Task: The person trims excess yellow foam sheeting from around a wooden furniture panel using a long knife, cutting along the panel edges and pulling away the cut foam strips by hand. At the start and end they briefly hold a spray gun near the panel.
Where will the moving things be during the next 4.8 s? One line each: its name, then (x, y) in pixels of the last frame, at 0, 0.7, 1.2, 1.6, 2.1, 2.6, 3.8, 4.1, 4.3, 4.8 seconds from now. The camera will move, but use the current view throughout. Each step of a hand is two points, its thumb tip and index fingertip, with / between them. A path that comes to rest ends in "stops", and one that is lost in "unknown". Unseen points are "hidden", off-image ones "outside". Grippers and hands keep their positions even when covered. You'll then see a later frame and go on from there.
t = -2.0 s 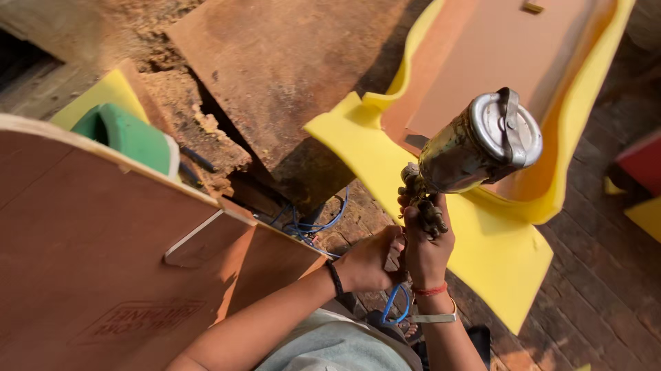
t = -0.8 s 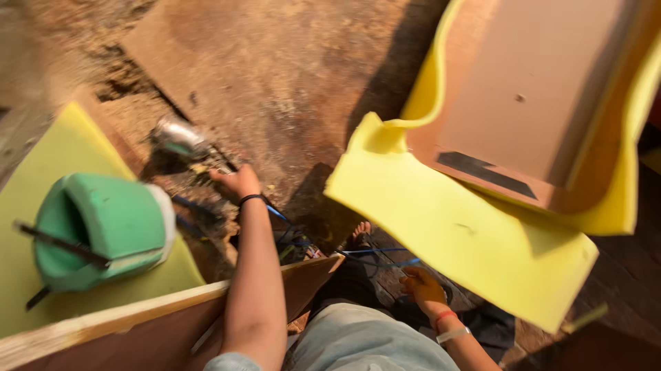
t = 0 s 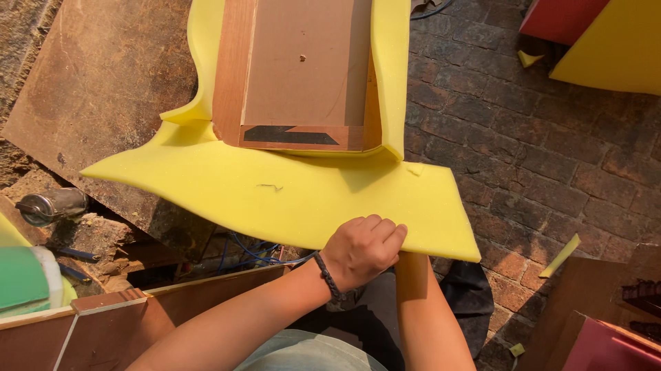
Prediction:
yellow foam sheet: (299, 196) (300, 199) (306, 198) (312, 201) (313, 201) (301, 198) (326, 189) (302, 191) (303, 173) (281, 148)
left hand: (392, 247)/(400, 225) (360, 217)/(368, 198) (385, 199)/(378, 200) (387, 222)/(376, 221) (384, 212)/(377, 211) (389, 199)/(390, 190) (325, 156)/(320, 156) (303, 139)/(290, 144) (283, 139)/(266, 147) (244, 143)/(228, 152)
right hand: (428, 184)/(414, 164) (416, 157)/(407, 126) (411, 150)/(401, 121) (401, 147)/(393, 120) (402, 149)/(395, 125) (412, 147)/(402, 129) (302, 98)/(288, 89) (297, 125)/(274, 112) (296, 129)/(270, 117) (298, 119)/(278, 115)

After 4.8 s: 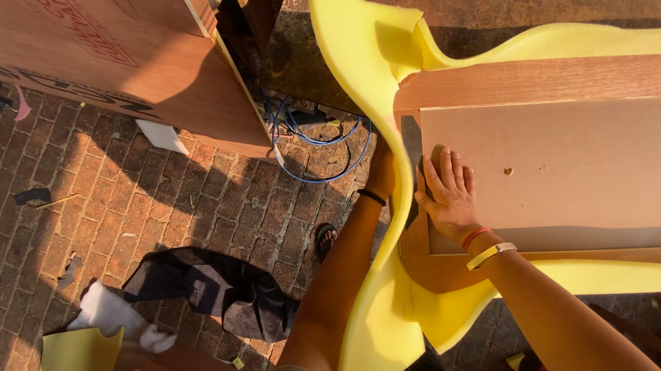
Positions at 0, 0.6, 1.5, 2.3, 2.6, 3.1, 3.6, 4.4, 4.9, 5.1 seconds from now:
yellow foam sheet: (393, 165) (456, 204) (450, 166) (452, 202) (458, 196) (445, 167) (546, 223) stops
left hand: (392, 138)/(381, 111) (450, 199)/(421, 163) (417, 218)/(382, 186) (434, 54)/(432, 55) (434, 74)/(434, 67) (434, 50)/(426, 36) outside outside outside outside
right hand: (427, 189)/(431, 163) (499, 170)/(493, 156) (455, 219)/(437, 192) (497, 143)/(535, 107) (501, 147)/(538, 113) (510, 101)/(541, 72) outside outside outside outside

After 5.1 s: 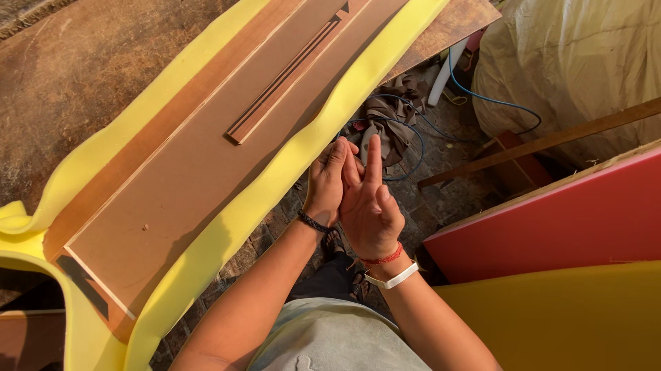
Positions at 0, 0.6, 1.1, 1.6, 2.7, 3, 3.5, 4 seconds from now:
long wooden panel: (263, 108) (263, 108) (263, 108) (296, 29) hidden hidden (193, 160) (223, 144)
yellow foam sheet: (258, 196) (258, 196) (258, 196) (327, 64) (116, 7) (121, 69) (244, 199) outside
left hand: (337, 140)/(353, 151) (356, 72)/(365, 66) (338, 119)/(330, 111) (327, 145)/(319, 115) outside (226, 22)/outside (317, 186)/(294, 162) (204, 198)/(207, 181)
right hand: (389, 186)/(371, 135) (412, 57)/(381, 42) (370, 79)/(353, 103) (358, 61)/(334, 69) (258, 0)/(249, 11) outside/(214, 9) (299, 138)/(286, 154) (209, 130)/(184, 169)

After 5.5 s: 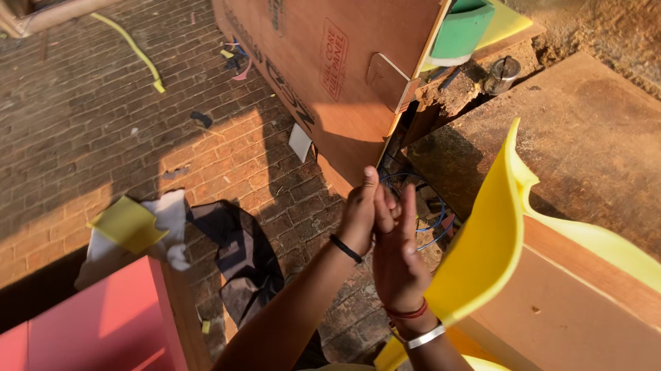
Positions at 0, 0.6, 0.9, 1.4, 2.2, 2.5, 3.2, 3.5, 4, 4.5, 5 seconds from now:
yellow foam sheet: (485, 247) (485, 247) (485, 247) (485, 247) (485, 247) (485, 247) (485, 247) (485, 247) (485, 247) outside outside
long knife blade: hidden hidden hidden (462, 11) (506, 58) (417, 222) outside outside outside outside outside
left hand: (363, 170)/(386, 204) (415, 110)/(416, 144) (427, 76)/(449, 109) (465, 74)/(450, 87) (457, 69)/(478, 95) (464, 227)/(479, 232) outside outside outside outside outside
right hand: (410, 245)/(404, 185) (416, 143)/(427, 114) (481, 127)/(462, 97) (454, 39)/(447, 47) (500, 128)/(500, 127) (525, 274)/(544, 270) outside outside outside outside outside

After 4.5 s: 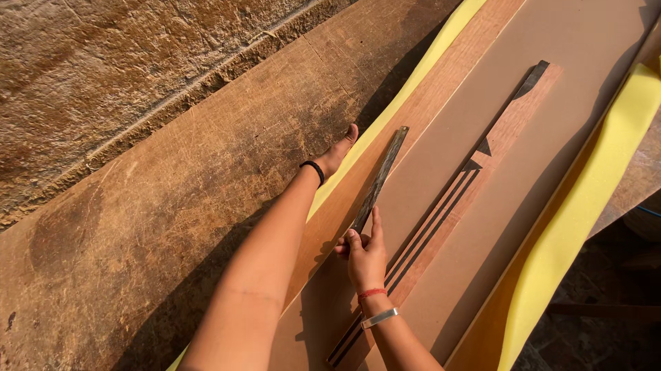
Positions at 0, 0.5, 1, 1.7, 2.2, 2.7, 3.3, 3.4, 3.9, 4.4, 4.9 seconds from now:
yellow foam sheet: (362, 147) (364, 148) (363, 149) (368, 146) (336, 183) (312, 212) (302, 230) (296, 237) (285, 248) (264, 268) (241, 291)
long knife blade: (378, 182) (358, 182) (352, 191) (356, 191) (336, 216) (327, 224) (300, 267) (298, 261) (278, 309) (250, 336) (229, 346)
left hand: (356, 124)/(369, 142) (356, 156)/(360, 153) (357, 155)/(356, 151) (359, 159)/(361, 149) (312, 214)/(316, 195) (276, 261)/(279, 241) (260, 284)/(263, 262) (255, 288)/(259, 264) (239, 299)/(243, 278) (216, 318)/(219, 299) (183, 345)/(186, 325)
right hand: (351, 233)/(375, 209) (326, 224)/(352, 204) (322, 236)/(347, 215) (334, 246)/(354, 224) (318, 269)/(336, 244) (310, 277)/(327, 254) (289, 321)/(306, 294) (292, 320)/(307, 292) (276, 364)/(287, 333) outside/(264, 358) outside/(248, 364)

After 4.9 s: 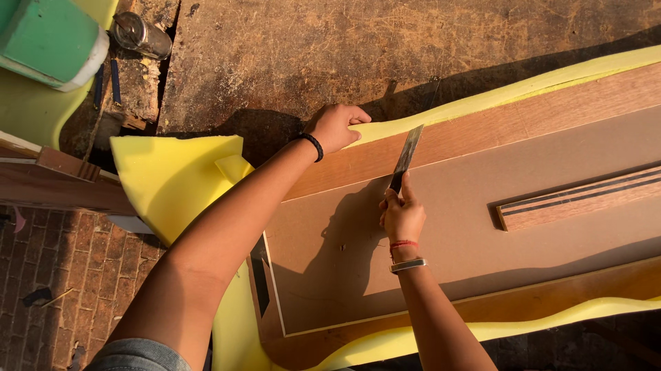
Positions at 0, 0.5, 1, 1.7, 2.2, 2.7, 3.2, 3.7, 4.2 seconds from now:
yellow foam sheet: (382, 131) (347, 134) (318, 139) (298, 142) (268, 146) (263, 145) (247, 156) (228, 164) (241, 160)
long knife blade: (404, 161) (369, 185) (346, 179) (307, 188) (274, 169) (281, 201) (279, 198) (271, 194) (279, 204)
left hand: (357, 135)/(366, 120) (321, 142)/(331, 128) (295, 152)/(303, 138) (281, 169)/(287, 143) (241, 158)/(252, 150) (243, 148)/(248, 149) (261, 133)/(246, 95) (215, 136)/(215, 135) (224, 122)/(227, 119)
right hand: (384, 205)/(398, 185) (359, 227)/(370, 204) (342, 227)/(350, 203) (312, 234)/(317, 211) (291, 229)/(294, 205) (295, 236)/(293, 212) (301, 235)/(297, 213) stops

